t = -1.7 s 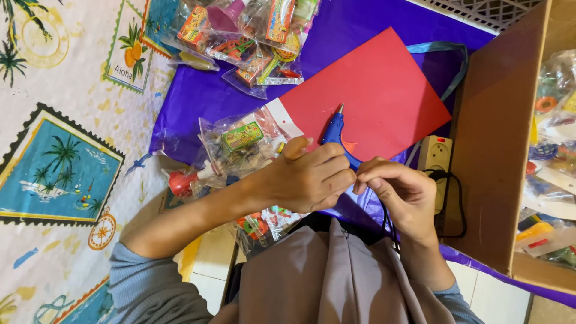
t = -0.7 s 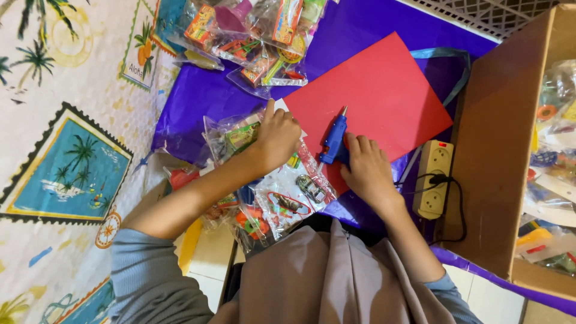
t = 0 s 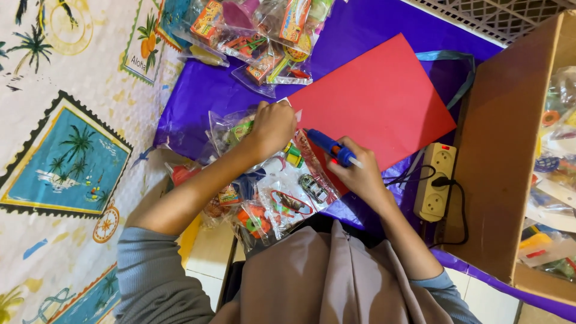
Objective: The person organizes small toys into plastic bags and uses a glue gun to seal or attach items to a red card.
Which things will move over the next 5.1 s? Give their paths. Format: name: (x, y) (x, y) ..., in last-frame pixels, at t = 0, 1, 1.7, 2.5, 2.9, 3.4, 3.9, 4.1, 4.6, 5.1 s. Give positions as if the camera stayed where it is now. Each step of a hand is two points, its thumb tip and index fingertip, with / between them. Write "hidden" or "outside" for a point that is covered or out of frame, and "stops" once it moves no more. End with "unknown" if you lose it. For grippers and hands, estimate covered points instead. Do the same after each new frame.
blue hot glue gun: (334, 148) (327, 137) (326, 136) (322, 141) (342, 154) (350, 154) (348, 151) (344, 152) (331, 144) (330, 143)
left hand: (295, 122)/(288, 125) (296, 119)/(288, 123) (296, 120)/(289, 121) (299, 122)/(292, 125) (298, 137)/(294, 132) (294, 137)/(296, 125) (304, 138)/(299, 127) (304, 131)/(297, 130) (298, 130)/(294, 136) (298, 128)/(295, 134)
right hand: (330, 164)/(333, 151) (322, 150)/(333, 142) (322, 151)/(333, 143) (328, 159)/(332, 144) (342, 173)/(343, 153) (343, 170)/(347, 155) (341, 166)/(348, 155) (337, 166)/(344, 156) (328, 159)/(338, 150) (327, 161)/(337, 149)

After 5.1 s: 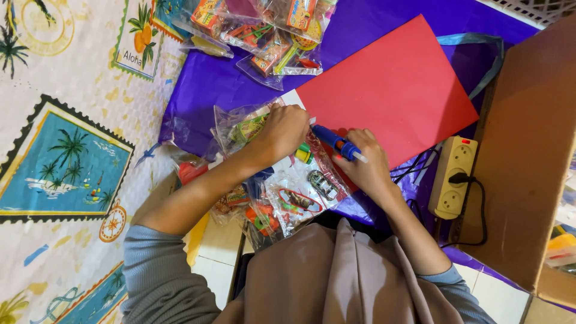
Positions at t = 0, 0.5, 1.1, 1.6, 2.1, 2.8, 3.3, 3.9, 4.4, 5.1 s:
blue hot glue gun: (337, 143) (339, 143) (335, 148) (357, 157) (359, 155) (339, 154) (339, 152) (330, 156) (354, 166) (381, 137)
left hand: (305, 124)/(303, 129) (306, 123)/(304, 129) (304, 127)/(306, 128) (302, 134)/(303, 133) (304, 136)/(306, 135) (305, 129)/(302, 132) (305, 129)/(302, 133) (305, 132)/(305, 131) (304, 137)/(304, 140) (306, 139)/(305, 140)
right hand: (335, 159)/(346, 146) (336, 158)/(347, 144) (336, 167)/(344, 147) (354, 170)/(361, 153) (353, 165)/(362, 154) (337, 165)/(345, 155) (336, 165)/(347, 154) (335, 175)/(341, 153) (367, 189)/(366, 165) (370, 161)/(394, 145)

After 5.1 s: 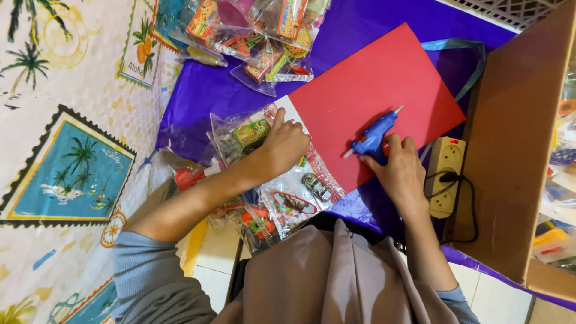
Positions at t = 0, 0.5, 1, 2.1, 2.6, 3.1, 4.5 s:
blue hot glue gun: (374, 137) (380, 135) (389, 133) (389, 133) (389, 133) (392, 137) (429, 138)
left hand: (303, 142)/(302, 144) (302, 141)/(306, 133) (304, 142)/(306, 130) (304, 143)/(306, 130) (307, 144)/(305, 131) (347, 126)/(350, 99) (351, 129)/(353, 98)
right hand: (365, 162)/(387, 146) (372, 157)/(394, 144) (351, 126)/(359, 104) (349, 127)/(343, 116) (379, 125)/(387, 130) (380, 161)/(386, 180) (405, 158)/(403, 148)

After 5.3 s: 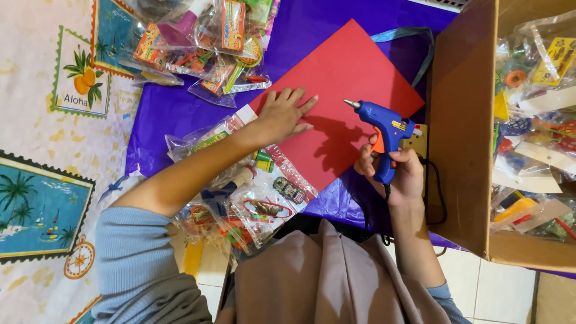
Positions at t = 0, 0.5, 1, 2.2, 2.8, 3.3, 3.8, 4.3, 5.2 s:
blue hot glue gun: (387, 128) (399, 125) (398, 125) (377, 129) (363, 122) (351, 111) (354, 112) (370, 117) (375, 117)
left hand: (311, 125)/(313, 100) (305, 121)/(310, 106) (301, 123)/(303, 107) (295, 122)/(292, 115) (292, 122)/(288, 120) (297, 129)/(301, 126) (295, 138)/(303, 133) (302, 129)/(303, 129) (311, 100)/(311, 96)
right hand: (394, 158)/(371, 138) (408, 159)/(386, 138) (403, 155)/(384, 138) (352, 163)/(364, 135) (351, 141)/(357, 140) (352, 111)/(347, 129) (348, 118)/(360, 141) (364, 127)/(374, 149) (363, 131)/(373, 150)

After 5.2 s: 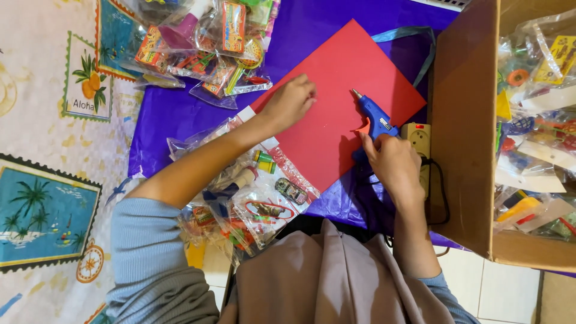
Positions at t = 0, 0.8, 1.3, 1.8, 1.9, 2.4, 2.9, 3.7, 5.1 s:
left hand: (311, 103)/(311, 99) (334, 191)/(331, 185) (315, 212)/(324, 198) (313, 209)/(311, 205) (309, 207)/(308, 203) (299, 188)/(299, 190) (295, 161)/(286, 153) (366, 168)/(362, 160) (394, 184)/(399, 184)
right hand: (363, 134)/(374, 153) (335, 144)/(337, 120) (322, 154)/(317, 136) (307, 136)/(309, 133) (306, 135)/(309, 138) (274, 137)/(275, 141) (289, 167)/(288, 169) (388, 171)/(395, 162) (392, 186)/(391, 201)

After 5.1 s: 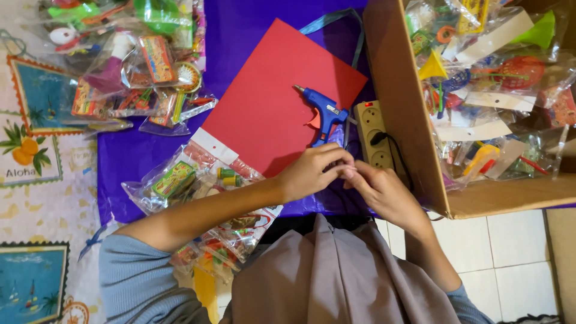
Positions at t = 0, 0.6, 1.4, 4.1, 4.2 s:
left hand: (350, 166)/(355, 165) (321, 201)/(322, 195) (296, 198)/(302, 200) (416, 166)/(441, 137) (407, 168)/(433, 139)
right hand: (346, 168)/(351, 182) (330, 195)/(317, 194) (536, 248)/(500, 219) unknown

